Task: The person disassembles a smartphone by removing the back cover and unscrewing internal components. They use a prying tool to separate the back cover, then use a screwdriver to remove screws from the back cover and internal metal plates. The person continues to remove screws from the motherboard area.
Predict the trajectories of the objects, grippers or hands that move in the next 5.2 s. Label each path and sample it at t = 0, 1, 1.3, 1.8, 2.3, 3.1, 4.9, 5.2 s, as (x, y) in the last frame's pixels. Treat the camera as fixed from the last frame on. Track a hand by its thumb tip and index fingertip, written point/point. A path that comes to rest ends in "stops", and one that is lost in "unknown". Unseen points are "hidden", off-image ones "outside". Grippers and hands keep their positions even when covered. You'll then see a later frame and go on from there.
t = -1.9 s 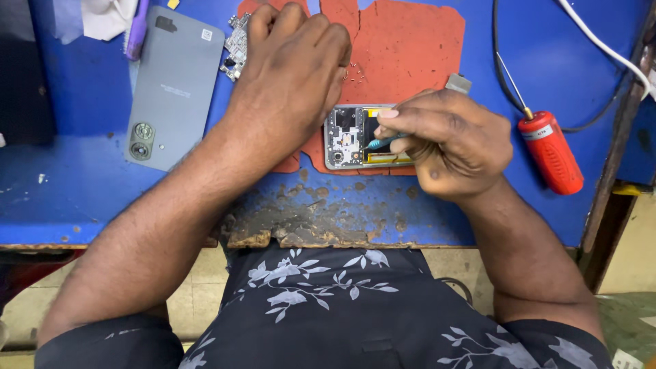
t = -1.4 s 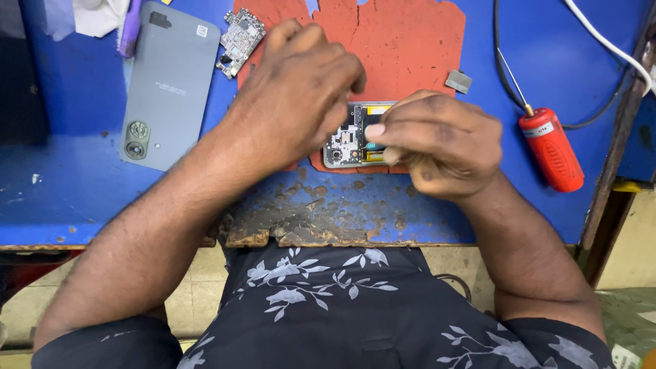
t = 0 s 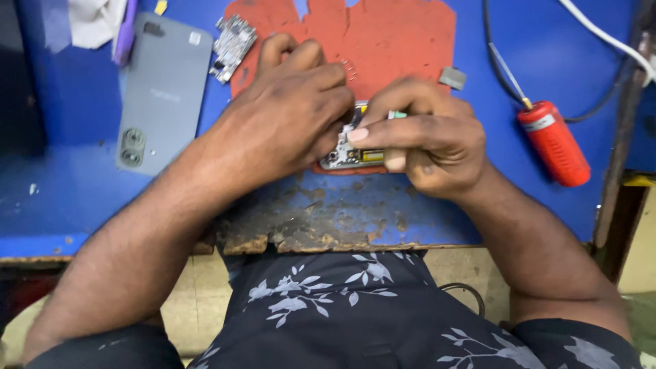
left hand: (335, 132)/(336, 115) (335, 134)/(339, 118) (333, 132)/(339, 118) (333, 132)/(332, 120) (353, 146)/(359, 127) (321, 69)/(316, 65) (252, 7)/(243, 16) (300, 74)/(307, 70)
right hand: (391, 140)/(366, 139) (388, 129)/(360, 137) (389, 135)/(361, 132) (388, 135)/(360, 137) (405, 113)/(385, 106) (367, 175)/(347, 187) (377, 159)/(343, 166) (396, 166)/(345, 172)

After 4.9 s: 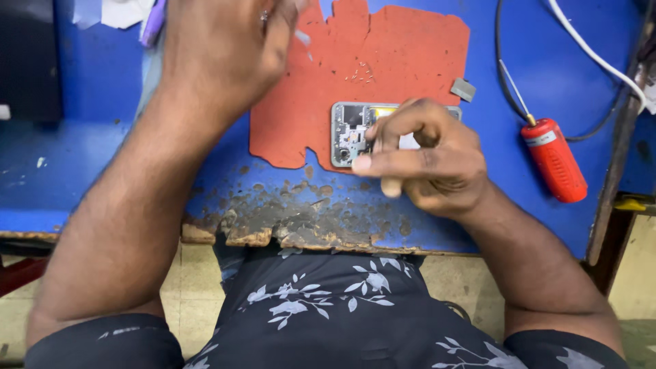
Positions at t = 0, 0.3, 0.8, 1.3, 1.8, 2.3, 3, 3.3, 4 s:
teal precision screwdriver: hidden hidden hidden hidden (401, 146) (404, 135) (415, 115) (394, 126) (369, 141)
left hand: (289, 7)/(279, 15) (328, 75)/(337, 71) (336, 84)/(339, 78) (334, 86)/(337, 80) (341, 118)/(348, 100) (359, 92)/(355, 82) (371, 129)/(377, 113) (350, 81)/(351, 80) (335, 90)/(347, 87)
right hand: (393, 164)/(365, 165) (409, 171)/(367, 171) (408, 166)/(365, 164) (402, 161)/(372, 152) (404, 135)/(393, 118) (412, 117)/(411, 100) (413, 104)/(433, 79) (393, 117)/(403, 93) (380, 127)/(368, 115)

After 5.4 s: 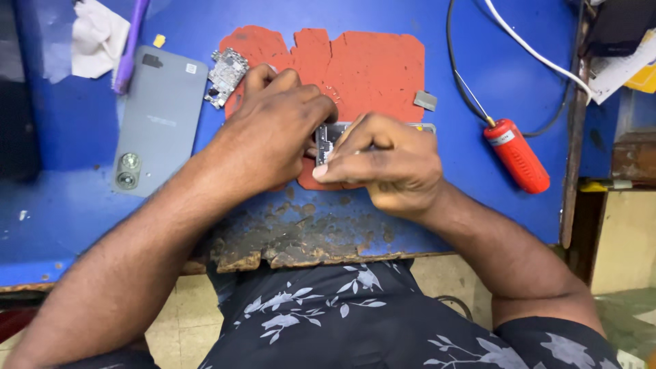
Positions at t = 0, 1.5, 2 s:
left hand: (315, 152)/(328, 120) (307, 137)/(317, 127) (306, 138)/(314, 130)
right hand: (354, 167)/(322, 167) (358, 154)/(324, 156) (347, 147)/(320, 146)

